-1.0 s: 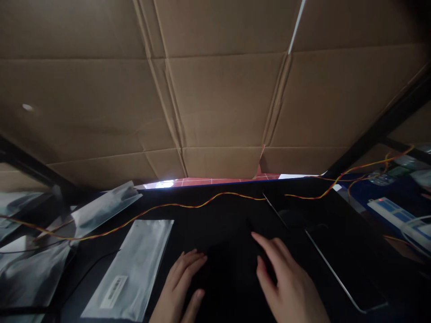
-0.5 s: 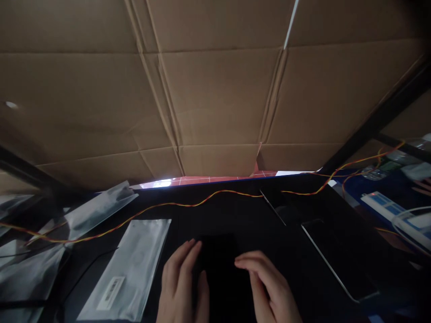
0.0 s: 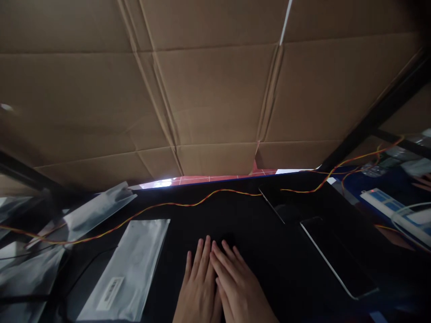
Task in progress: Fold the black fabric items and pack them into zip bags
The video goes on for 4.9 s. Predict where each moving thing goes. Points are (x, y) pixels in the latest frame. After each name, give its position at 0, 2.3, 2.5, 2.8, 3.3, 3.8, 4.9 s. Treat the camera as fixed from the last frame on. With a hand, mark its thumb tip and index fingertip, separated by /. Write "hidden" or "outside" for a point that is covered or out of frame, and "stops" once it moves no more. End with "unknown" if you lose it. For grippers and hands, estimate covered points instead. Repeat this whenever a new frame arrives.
frosted zip bag with barcode label: (128, 269) (165, 273) (169, 274) (172, 276) (179, 283) (178, 282) (186, 292)
black fabric item: (217, 274) hidden (247, 274) (213, 267) (198, 287) (184, 291) (181, 295)
left hand: (215, 278)/(220, 250) (177, 276)/(187, 264) (181, 281)/(191, 282) (189, 294)/(200, 264) (182, 288)/(188, 270) (186, 301)/(192, 259) (191, 311)/(194, 260)

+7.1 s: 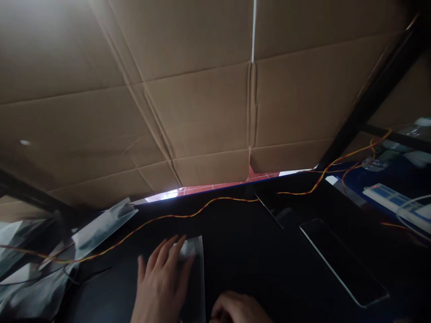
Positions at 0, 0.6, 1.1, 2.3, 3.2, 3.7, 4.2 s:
frosted zip bag with barcode label: (181, 283) (142, 290) (99, 297) (99, 297) (99, 293) (139, 286) (185, 277)
black fabric item: (178, 287) (140, 294) (97, 301) (97, 301) (97, 296) (140, 287) (189, 277)
right hand: outside/(212, 322) (237, 293)/(232, 303) (237, 277)/(226, 279) (226, 274)/(215, 248) unknown

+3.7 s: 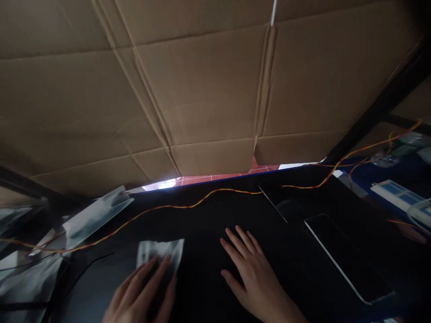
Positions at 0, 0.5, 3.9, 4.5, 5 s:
frosted zip bag with barcode label: (137, 278) (186, 273) (102, 286) stops
black fabric item: (137, 281) (190, 273) (228, 259) (221, 244) (216, 246)
right hand: (227, 268)/(219, 240) (216, 312)/(213, 312) (228, 249)/(225, 245) (230, 240)/(224, 229) (252, 209)/(246, 203)

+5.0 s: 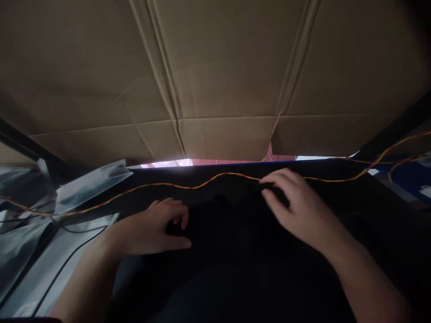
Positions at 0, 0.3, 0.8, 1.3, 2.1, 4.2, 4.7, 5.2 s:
black fabric item: (222, 229) (224, 235) (221, 245) (219, 240) (221, 254) (232, 261) (228, 246) (236, 244)
left hand: (183, 244)/(180, 233) (188, 248)/(184, 231) (180, 253)/(202, 241) (185, 195)/(192, 190) unknown
right hand: (270, 193)/(261, 186) (266, 270)/(280, 267) (241, 229)/(229, 225) (256, 196)/(255, 187) outside (285, 307)/(270, 300) (272, 250)/(284, 248) (284, 210)/(289, 210)

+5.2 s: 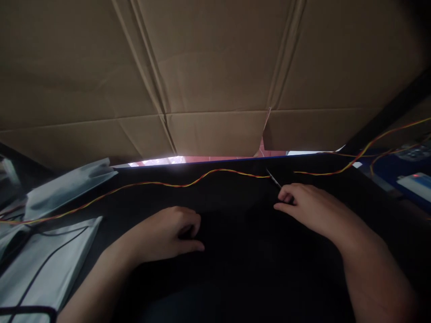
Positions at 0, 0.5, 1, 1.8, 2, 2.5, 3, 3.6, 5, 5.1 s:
black fabric item: (229, 240) (233, 247) (233, 250) (231, 244) (233, 244) (230, 250) (231, 258) (213, 259) (190, 269) (189, 269)
left hand: (200, 247)/(190, 242) (218, 253)/(230, 242) (219, 260)/(228, 249) (206, 242)/(203, 249) (203, 223)/(198, 232) (204, 223)/(199, 230) (203, 214)/(198, 224) (210, 224)/(211, 221) (187, 191)/(199, 199) (186, 190)/(198, 199)
right hand: (275, 204)/(280, 204) (263, 238)/(275, 245) (257, 269)/(247, 241) (260, 215)/(271, 220) (276, 227)/(287, 225) (294, 243)/(301, 232) (293, 224)/(298, 216) (255, 273)/(242, 246) (222, 278)/(197, 267) (201, 285)/(186, 260)

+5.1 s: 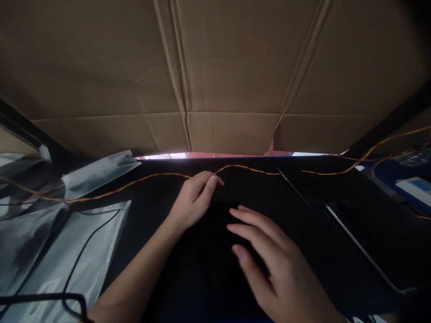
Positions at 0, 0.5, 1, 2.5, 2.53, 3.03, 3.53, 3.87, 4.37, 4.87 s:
frosted zip bag with barcode label: (82, 256) (82, 256) (126, 244) (195, 204) (196, 204) (198, 205) (202, 214) (206, 212) (202, 212) (209, 223)
black fabric item: (217, 242) (230, 238) (230, 238) (224, 233) (223, 233) (247, 182) (222, 220) (216, 219) (207, 223) hidden
left hand: (216, 177)/(222, 186) (167, 212)/(162, 209) (146, 243)/(152, 234) (188, 179)/(172, 203) (189, 179)/(172, 204) (199, 180)/(182, 204) (211, 187)/(198, 212) (214, 189)/(206, 211) (224, 206)/(212, 222) (216, 260)/(231, 192)
right hand: (235, 248)/(222, 229) (259, 161)/(252, 177) (243, 185)/(256, 203) (234, 277)/(211, 242) (232, 274)/(210, 239) (258, 182)/(252, 169) (215, 245)/(210, 230) (218, 219)/(213, 208) (209, 232)/(202, 223) unknown

